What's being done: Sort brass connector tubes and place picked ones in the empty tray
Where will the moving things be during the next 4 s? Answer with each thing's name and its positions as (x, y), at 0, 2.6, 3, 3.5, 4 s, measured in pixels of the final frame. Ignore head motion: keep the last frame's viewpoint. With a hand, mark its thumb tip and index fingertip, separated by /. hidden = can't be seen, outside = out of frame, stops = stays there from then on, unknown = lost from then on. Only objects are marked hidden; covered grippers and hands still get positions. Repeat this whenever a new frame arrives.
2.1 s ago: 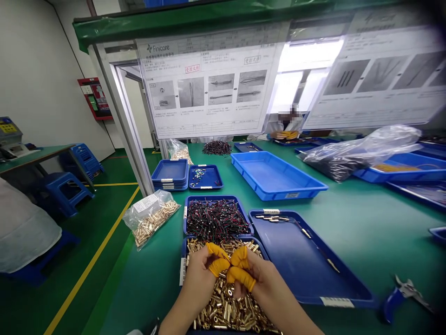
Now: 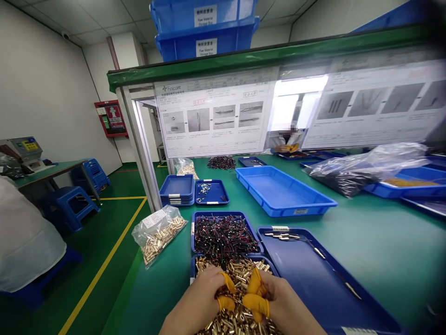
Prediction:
left hand: (215, 297)/(221, 298) (202, 258)/(202, 250) (189, 256)/(197, 256) (219, 266)/(224, 267) (221, 270)/(226, 259)

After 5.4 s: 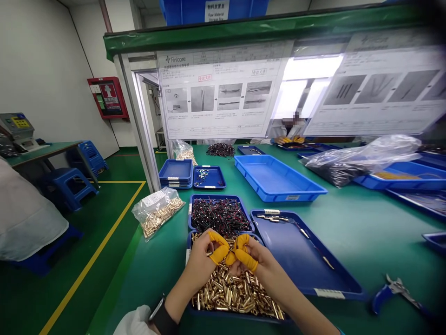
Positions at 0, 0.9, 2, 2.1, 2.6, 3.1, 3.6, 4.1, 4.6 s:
brass connector tube: (231, 249) (233, 244) (232, 246) (232, 245) (237, 248) (237, 248) (225, 267) (232, 272) (269, 238)
left hand: (228, 245)/(226, 249) (225, 247)/(229, 245) (224, 248)/(229, 247) (225, 248)/(229, 247) (228, 251)/(231, 253) (229, 252)/(230, 254) (211, 266)/(216, 272) (218, 280)/(223, 284) (218, 257)/(218, 254)
right hand: (233, 250)/(237, 251) (237, 248)/(239, 257) (237, 247)/(239, 260) (238, 248)/(239, 259) (243, 254)/(243, 254) (237, 253)/(239, 253) (231, 273)/(233, 278) (218, 270)/(225, 270) (262, 234)/(265, 232)

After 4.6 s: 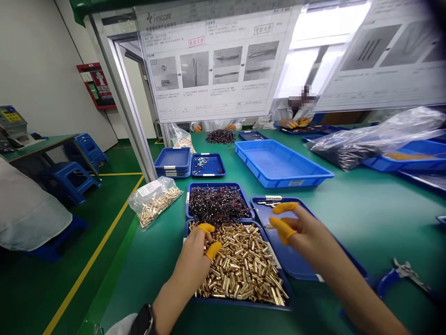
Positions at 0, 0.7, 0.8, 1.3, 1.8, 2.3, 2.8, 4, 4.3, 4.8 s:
brass connector tube: hidden hidden hidden hidden hidden hidden hidden (227, 237) (240, 235) (236, 240)
left hand: (215, 246)/(215, 243) (201, 253)/(215, 248) (206, 247)/(218, 243) (230, 239)/(230, 238) (218, 240)/(224, 243) (227, 253)/(232, 255) (214, 260)/(230, 265) (226, 231)/(222, 233) (238, 251)/(236, 246) (234, 243)/(229, 241)
right hand: (261, 222)/(265, 220) (242, 244)/(239, 249) (240, 244)/(239, 251) (233, 246)/(234, 246) (235, 244)/(235, 247) (240, 238)/(249, 242) (246, 241)/(248, 248) (233, 244)/(236, 252) (234, 238)/(236, 233) (235, 236)/(226, 232)

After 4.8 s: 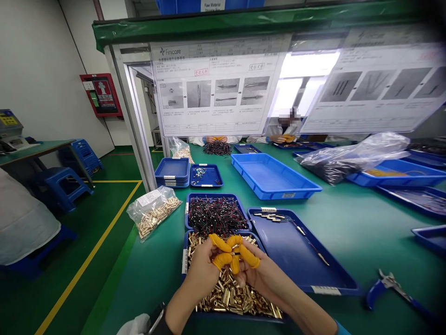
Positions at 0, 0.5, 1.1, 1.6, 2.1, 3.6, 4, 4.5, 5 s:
brass connector tube: (236, 250) (268, 233) hidden hidden hidden hidden hidden hidden hidden
left hand: (234, 253)/(229, 252) (213, 258)/(213, 251) (222, 258)/(227, 252) (230, 251)/(227, 241) (226, 244)/(216, 232) (219, 266)/(228, 266) (209, 258)/(221, 259) (220, 247)/(223, 243) (225, 245)/(230, 247)
right hand: (235, 246)/(226, 243) (260, 227)/(263, 227) (234, 259)/(233, 261) (236, 260)/(236, 262) (238, 256)/(235, 259) (248, 246)/(248, 245) (242, 252)/(247, 262) (241, 256)/(239, 261) (237, 254)/(232, 259)

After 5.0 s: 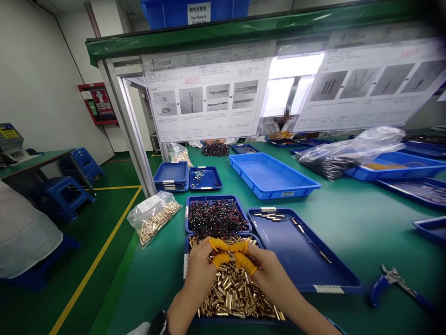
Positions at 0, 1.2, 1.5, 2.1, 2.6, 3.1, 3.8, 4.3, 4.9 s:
brass connector tube: (231, 253) (230, 260) (229, 271) (222, 290) (233, 284) hidden hidden hidden hidden
left hand: (225, 249)/(230, 250) (224, 261)/(225, 259) (225, 273)/(225, 271) (217, 287)/(219, 290) (225, 287)/(225, 282) (211, 256)/(221, 252) (223, 249)/(226, 254) (217, 269)/(227, 270) (206, 270)/(222, 268)
right hand: (237, 257)/(232, 262) (237, 253)/(228, 251) (236, 272)/(222, 263) unknown

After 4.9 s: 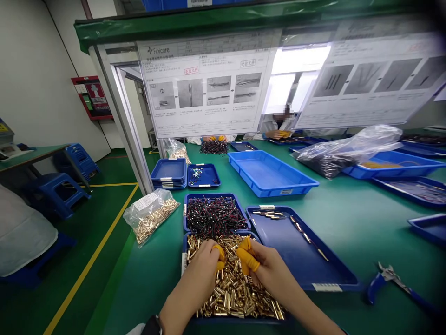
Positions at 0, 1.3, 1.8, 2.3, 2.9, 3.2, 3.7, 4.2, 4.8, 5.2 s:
brass connector tube: hidden (229, 255) (237, 270) (233, 269) hidden hidden hidden hidden hidden hidden
small black and red wired component: hidden hidden hidden hidden (203, 235) (228, 252) (232, 257) (240, 251) (235, 252) (234, 255)
left hand: (204, 270)/(221, 268) (219, 256)/(224, 254) (219, 272)/(229, 272) (226, 270)/(233, 274) (201, 237)/(201, 240) (226, 251)/(223, 250) (230, 250)/(225, 255) (225, 266)/(229, 277) (223, 251)/(228, 247) (225, 253)/(231, 252)
right hand: (236, 252)/(244, 264) (240, 258)/(241, 263) (229, 276)/(244, 276) (225, 271)/(226, 258) (239, 246)/(238, 245) (226, 259)/(229, 259) (236, 252)/(234, 261) (237, 253)/(238, 255) (236, 254)/(235, 262) (237, 259)/(242, 269)

